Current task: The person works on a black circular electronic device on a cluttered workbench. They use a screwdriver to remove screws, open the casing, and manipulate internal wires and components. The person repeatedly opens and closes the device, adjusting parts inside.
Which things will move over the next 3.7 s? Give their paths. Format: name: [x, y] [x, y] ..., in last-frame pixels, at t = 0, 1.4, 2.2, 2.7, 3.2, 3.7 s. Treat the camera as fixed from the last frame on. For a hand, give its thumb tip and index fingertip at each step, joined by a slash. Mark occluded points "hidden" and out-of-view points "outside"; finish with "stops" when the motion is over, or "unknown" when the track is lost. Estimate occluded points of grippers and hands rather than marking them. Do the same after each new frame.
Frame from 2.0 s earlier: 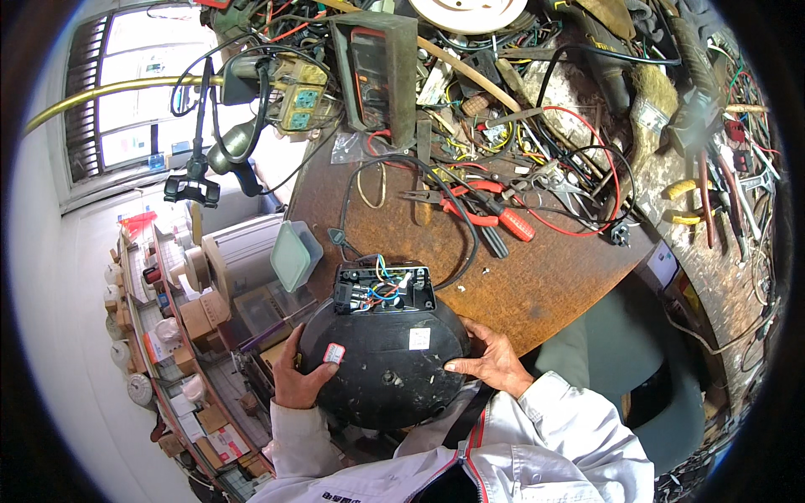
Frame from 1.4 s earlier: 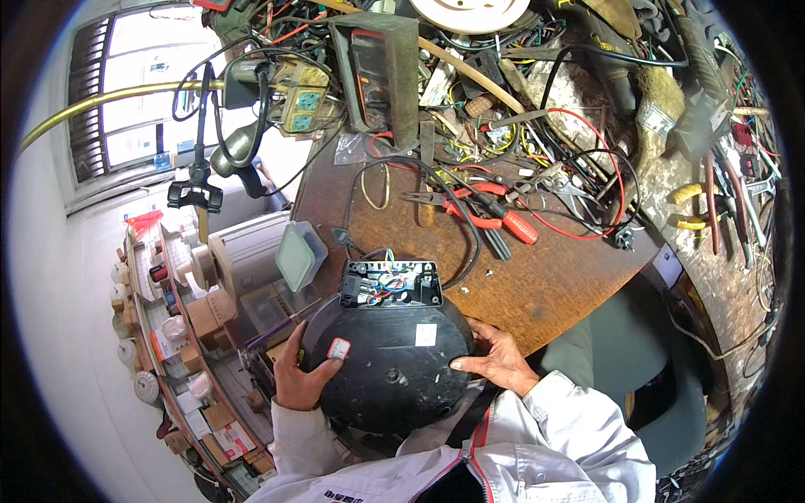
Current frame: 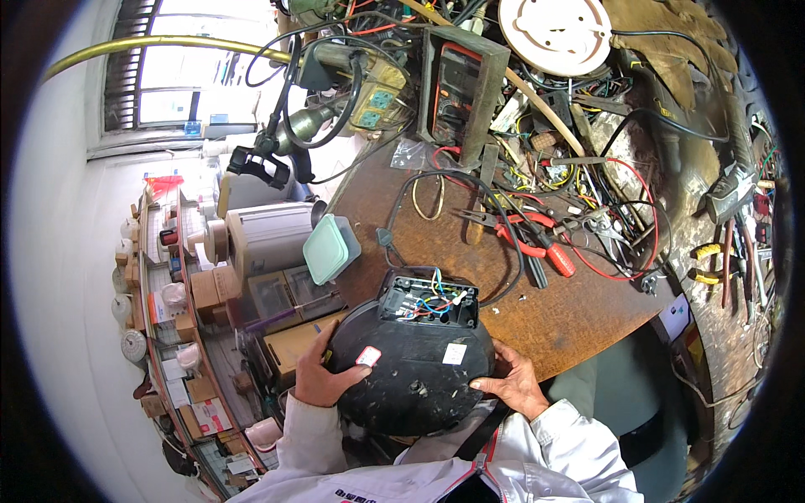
black power cord: [484, 185] [484, 185] [484, 185] [484, 185] [484, 185] [512, 195]
left hand: [366, 371]/[335, 323] [364, 375]/[341, 319] [358, 374]/[341, 318] [361, 373]/[344, 315] [371, 370]/[353, 313] [372, 370]/[357, 316]
right hand: [470, 387]/[479, 341] [456, 399]/[489, 347] [455, 403]/[487, 355] [457, 403]/[488, 355] [485, 338]/[496, 311] [428, 282]/[423, 254]

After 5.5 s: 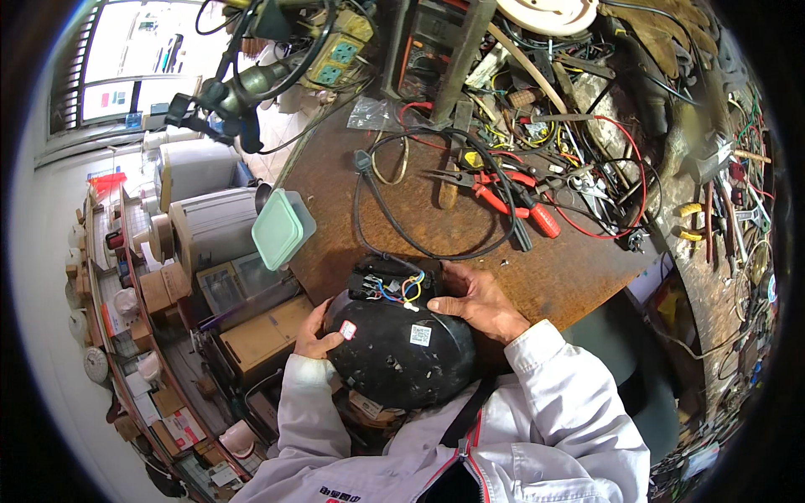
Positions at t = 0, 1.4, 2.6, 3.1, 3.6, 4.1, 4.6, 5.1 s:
black circular electronic device: [399, 340] [415, 330] [410, 328] [410, 330] [407, 333] [413, 329] stops
red-handled screwdriver: [540, 216] [540, 216] [494, 332] [431, 310] [434, 300] [439, 300] [439, 305] [441, 298]
left hand: [343, 335]/[335, 297] [366, 317]/[360, 283] [362, 311]/[360, 275] [366, 310]/[359, 275] [364, 311]/[358, 277] [368, 308]/[362, 272] stops
right hand: [431, 307]/[437, 263] [555, 340]/[560, 328] [527, 317]/[518, 288] [450, 307]/[435, 287] [446, 303]/[434, 282] [445, 304]/[430, 287] [436, 314]/[430, 299] [428, 311]/[434, 304]

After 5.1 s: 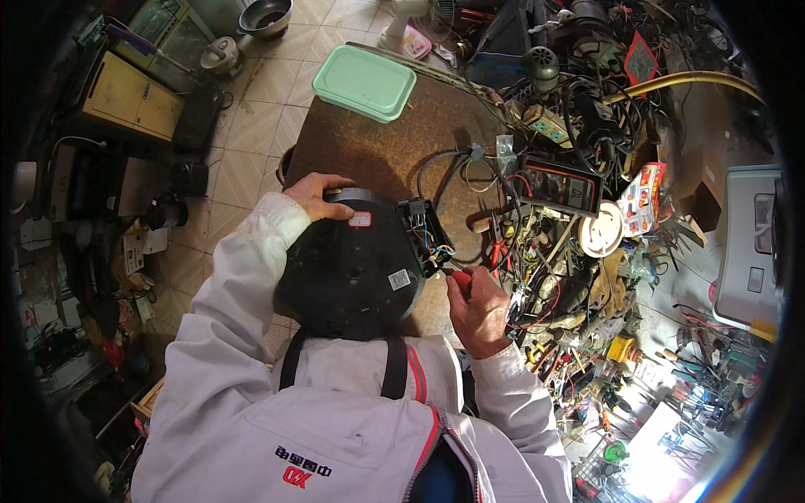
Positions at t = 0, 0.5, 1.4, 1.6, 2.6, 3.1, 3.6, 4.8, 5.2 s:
red-handled screwdriver: [459, 278] [499, 292] [486, 278] [486, 278] hidden hidden hidden hidden hidden
black power cord: [509, 187] [509, 187] [509, 187] [509, 187] [468, 201] [477, 195] [477, 192] stops
left hand: [349, 217]/[351, 184] [346, 218]/[348, 185] [343, 223]/[337, 193] [394, 220]/[393, 196] [397, 264]/[396, 240] [401, 239]/[405, 212] [391, 223]/[386, 187] [392, 200]/[390, 191] [391, 198]/[392, 189]
right hand: [451, 279]/[463, 280] [491, 292]/[500, 284] [514, 369]/[502, 375] [482, 316]/[481, 323] [459, 181]/[456, 175] [452, 268]/[459, 259] [440, 237]/[443, 227] [430, 223]/[435, 218] [431, 221]/[432, 214]

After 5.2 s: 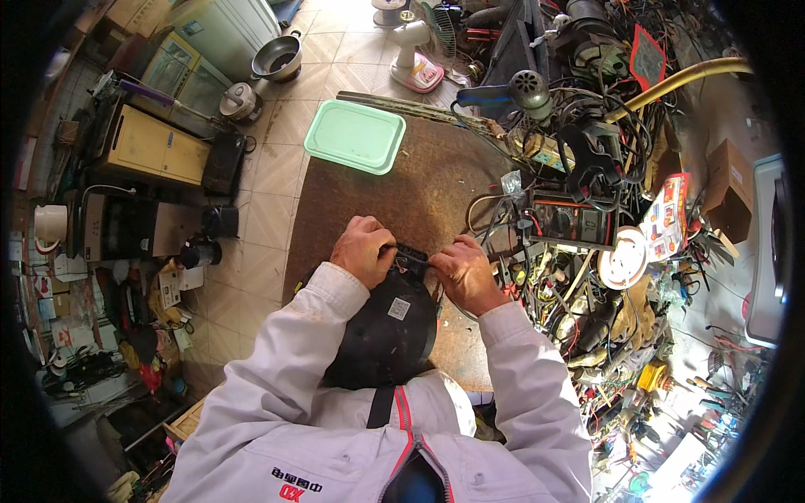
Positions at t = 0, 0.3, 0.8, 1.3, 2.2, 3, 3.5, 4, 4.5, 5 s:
left hand: [391, 251]/[391, 242] [407, 258]/[406, 239] [417, 263]/[408, 246] [424, 267]/[406, 247] [418, 276]/[407, 249] [387, 217]/[383, 210] [392, 254]/[386, 230] [398, 247]/[391, 234] [389, 240]/[392, 233] [396, 261]/[390, 237]
right hand: [434, 271]/[434, 264] [435, 269]/[439, 267] [433, 274]/[440, 269] [436, 274]/[439, 271] [435, 271]/[439, 270] [433, 275]/[438, 268] [427, 273]/[433, 258] [420, 266]/[425, 255] [424, 263]/[428, 254] [417, 267]/[422, 255]

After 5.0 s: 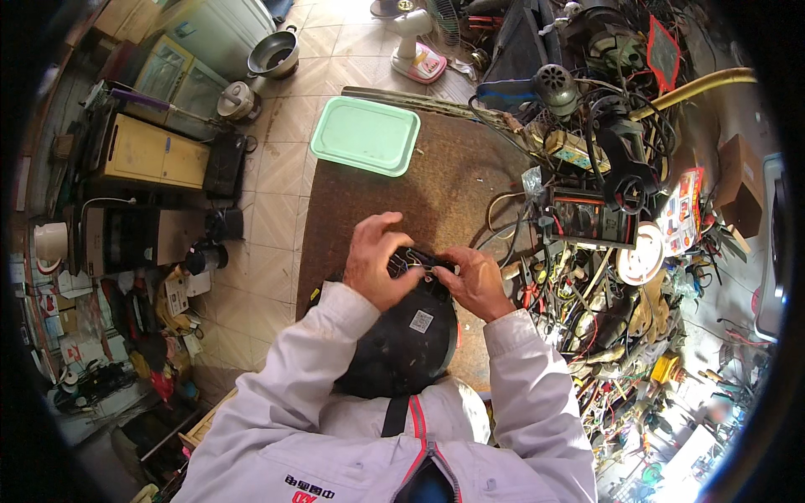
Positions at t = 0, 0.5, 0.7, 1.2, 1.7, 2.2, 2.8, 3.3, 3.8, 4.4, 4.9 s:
left hand: [415, 266]/[408, 243] [413, 282]/[403, 270] [420, 270]/[402, 265] [403, 261]/[389, 232] [403, 261]/[390, 236] [393, 267]/[385, 233] [402, 271]/[393, 233] [410, 270]/[406, 249] [408, 268]/[403, 258] [407, 262]/[400, 257] [405, 254]/[400, 249]
right hand: [437, 271]/[441, 258] [436, 271]/[438, 255] [435, 269]/[438, 257] [431, 267]/[441, 264] [420, 261]/[417, 248] [416, 259]/[415, 247] [420, 265]/[412, 249] stops

